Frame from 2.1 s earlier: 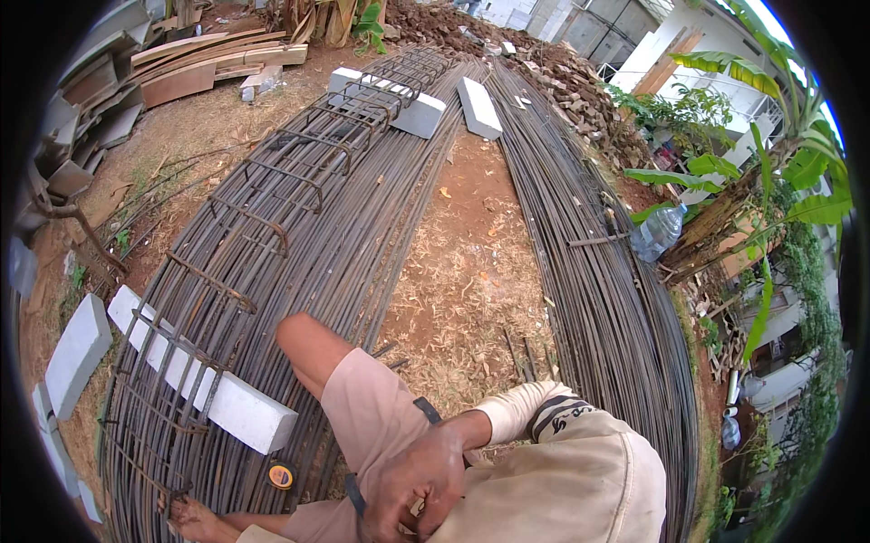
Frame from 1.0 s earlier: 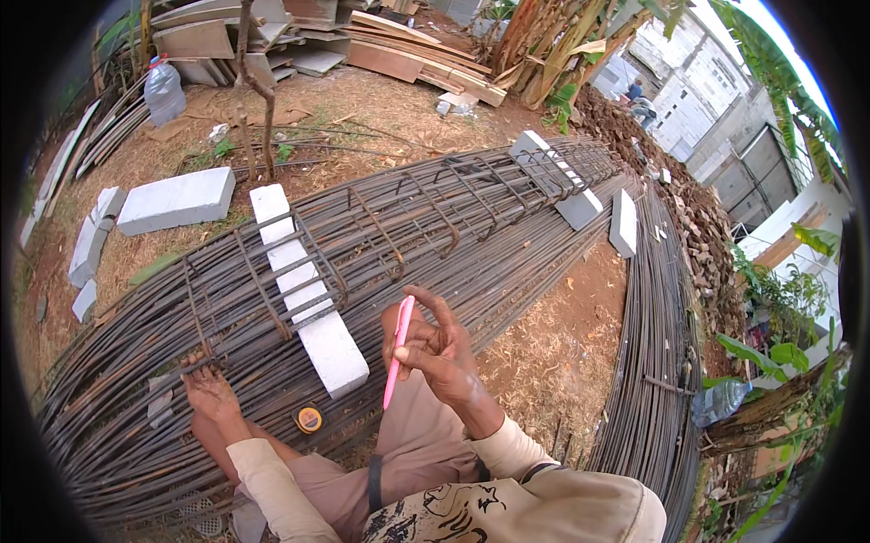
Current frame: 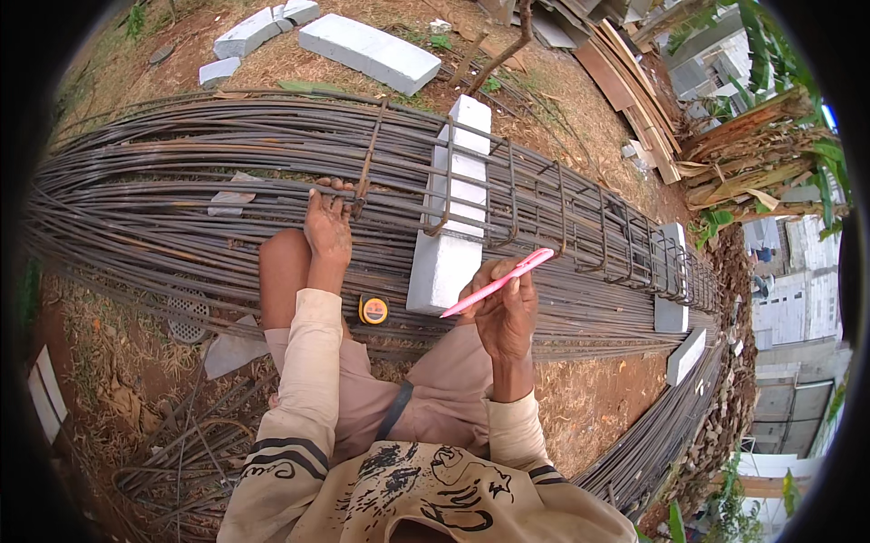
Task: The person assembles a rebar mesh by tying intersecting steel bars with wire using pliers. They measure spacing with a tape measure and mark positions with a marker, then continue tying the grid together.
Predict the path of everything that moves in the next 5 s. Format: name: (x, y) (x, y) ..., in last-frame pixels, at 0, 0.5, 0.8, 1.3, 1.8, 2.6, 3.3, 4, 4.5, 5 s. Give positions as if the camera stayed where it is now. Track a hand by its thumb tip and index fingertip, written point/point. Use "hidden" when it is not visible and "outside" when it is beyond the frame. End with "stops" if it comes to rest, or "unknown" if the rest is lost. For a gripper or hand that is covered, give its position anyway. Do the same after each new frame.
pink marker pen: (498, 282) (356, 155) (345, 147) (335, 149) (339, 153) (356, 128) (356, 127) (370, 97) stops
left hand: (312, 188)/(327, 183) (319, 184)/(333, 178) (321, 184)/(336, 174) (323, 186)/(340, 173) stops
right hand: (516, 278)/(494, 270) (346, 155)/(345, 155) (336, 149)/(338, 149) (322, 154)/(330, 150) (326, 158)/(330, 153) (343, 129)/(350, 126) (345, 129)/(353, 125) (360, 99)/(371, 98) stops

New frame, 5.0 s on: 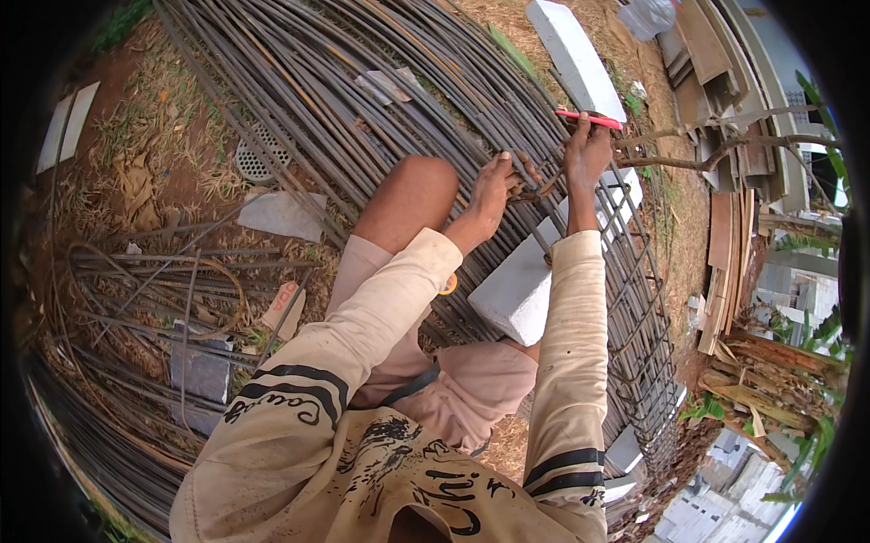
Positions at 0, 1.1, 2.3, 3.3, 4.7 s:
pink marker pen: (590, 119) (557, 410) (451, 510) (395, 445) (411, 416)
left hand: (507, 150)/(525, 161) (503, 152)/(517, 159) (501, 164)/(499, 163) (501, 481)/(519, 457) (548, 459)/(554, 436)
right hand: (585, 113)/(585, 118) (554, 428)/(554, 419) (480, 512)/(463, 509) (521, 496)/(533, 480) (509, 504)/(507, 484)

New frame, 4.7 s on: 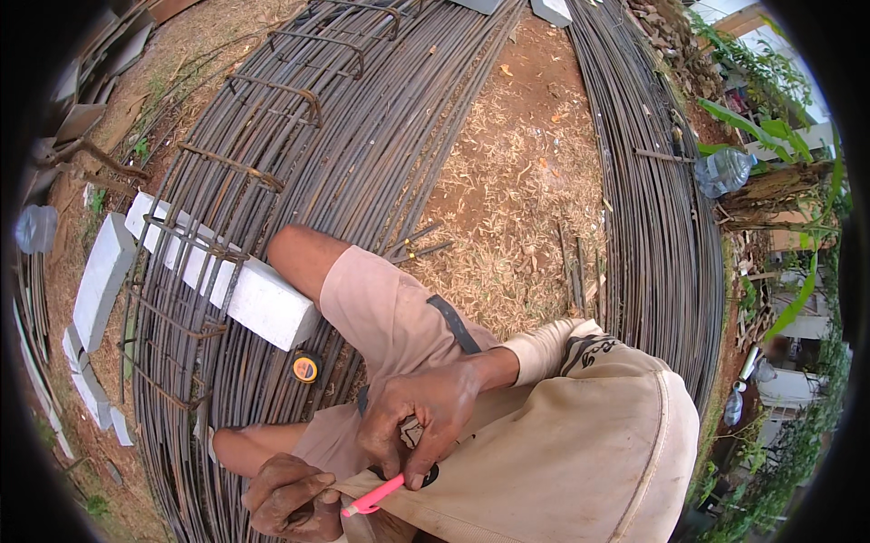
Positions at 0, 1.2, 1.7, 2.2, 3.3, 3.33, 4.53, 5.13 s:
pink marker pen: (377, 495) (419, 495) stops
yellow and black tape measure: (306, 368) (306, 368) (306, 368) (306, 368) (306, 368) (306, 368) (316, 364) (286, 399)
left hand: (338, 480)/(313, 471) (210, 284)/(184, 269) (202, 286)/(175, 276) (224, 264)/(195, 251) (197, 427)/(189, 428) (210, 427)/(205, 429) (318, 358)/(309, 354) (283, 409)/(265, 389)
right hand: (416, 491)/(403, 470) (534, 177)/(539, 169) (539, 141)/(539, 134) (540, 131)/(541, 133) (220, 327)/(211, 315) (211, 333)/(202, 322) (198, 364)/(193, 362) (284, 357)/(286, 361)

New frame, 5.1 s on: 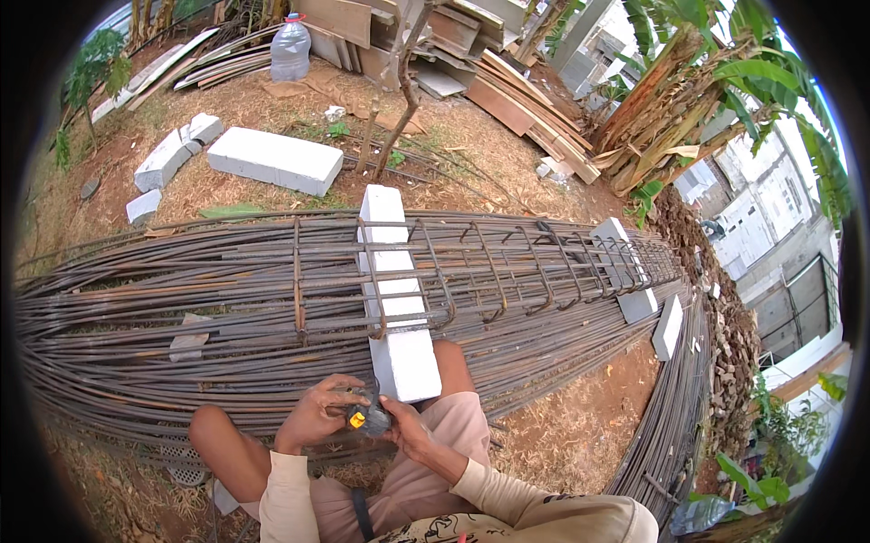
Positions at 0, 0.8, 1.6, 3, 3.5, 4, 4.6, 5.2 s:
yellow and black tape measure: (367, 419) (351, 384) (341, 390) (186, 382) (181, 369) (184, 360) (183, 361) (173, 368)
left hand: (352, 422)/(368, 398) (337, 372)/(355, 354) (359, 402)/(338, 360) (204, 358)/(199, 350) (204, 341)/(194, 336) (207, 335)/(196, 330) (206, 336)/(196, 332) (189, 332)/(185, 331)
right hand: (382, 398)/(368, 399) (394, 370)/(399, 352) (364, 377)/(373, 388) (300, 353)/(295, 346) (304, 344)/(294, 340) (276, 323)/(275, 314) (270, 323)/(268, 315) (270, 315)/(269, 305)

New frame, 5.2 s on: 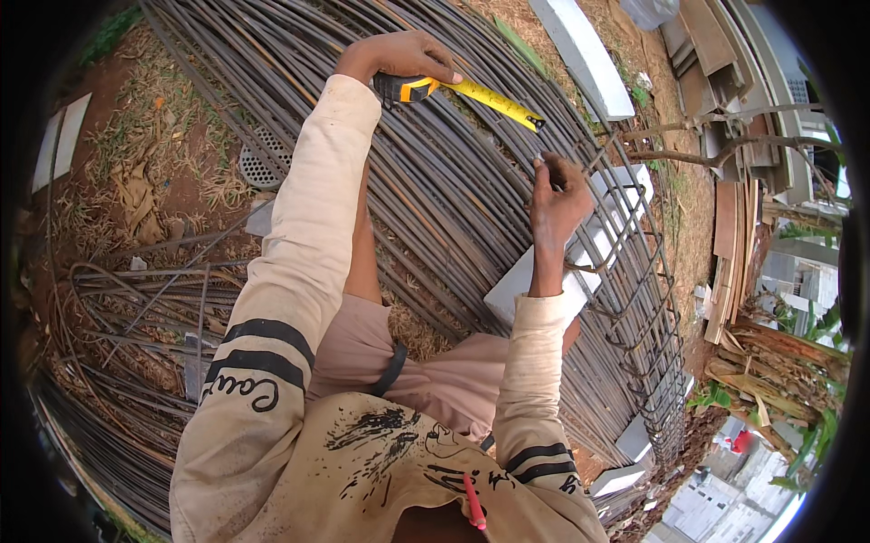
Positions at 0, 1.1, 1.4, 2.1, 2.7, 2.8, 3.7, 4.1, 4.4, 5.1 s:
yellow and black tape measure: (404, 88) (425, 58) (435, 85) (459, 84) (449, 77) (439, 72) (420, 71) (419, 72) (422, 73) (410, 76)
small white chalk piece: (538, 159) (561, 144) (562, 140) (564, 137) (561, 134) (560, 134) (579, 113) (583, 112) (584, 115) hidden
left hand: (459, 84)/(441, 78) (468, 30)/(454, 29) (483, 84)/(470, 67) (495, 85)/(492, 72) (487, 75)/(481, 65) (486, 65)/(476, 57) (467, 58)/(454, 49) (466, 60)/(451, 50) (464, 58)/(455, 47) (454, 64)/(446, 52)
right hand: (544, 163)/(550, 155) (563, 146)/(569, 140) (565, 143)/(570, 137) (568, 139)/(572, 132) (563, 134)/(569, 129) (562, 134)/(569, 130) (580, 113)/(585, 110) (582, 109)/(586, 108) (585, 112)/(588, 110) (596, 92)/(600, 93)

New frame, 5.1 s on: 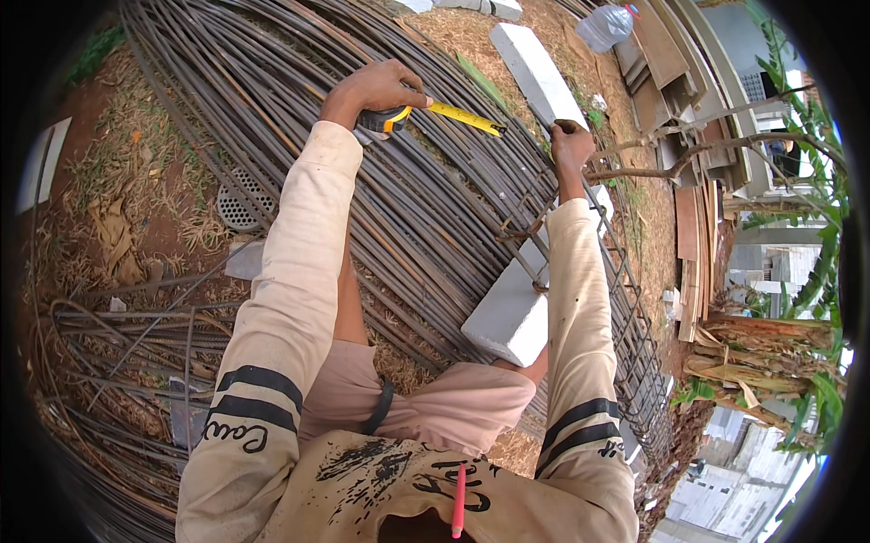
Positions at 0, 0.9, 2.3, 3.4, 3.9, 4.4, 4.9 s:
small white chalk piece: hidden (532, 163) (479, 228) (477, 206) (471, 242) (469, 222) (481, 196)
right hand: (555, 123)/(559, 123) (534, 163)/(536, 159) (488, 225)/(489, 222) (477, 213)/(482, 210) (475, 242)/(478, 239) (476, 223)/(477, 216) (480, 200)/(496, 185)

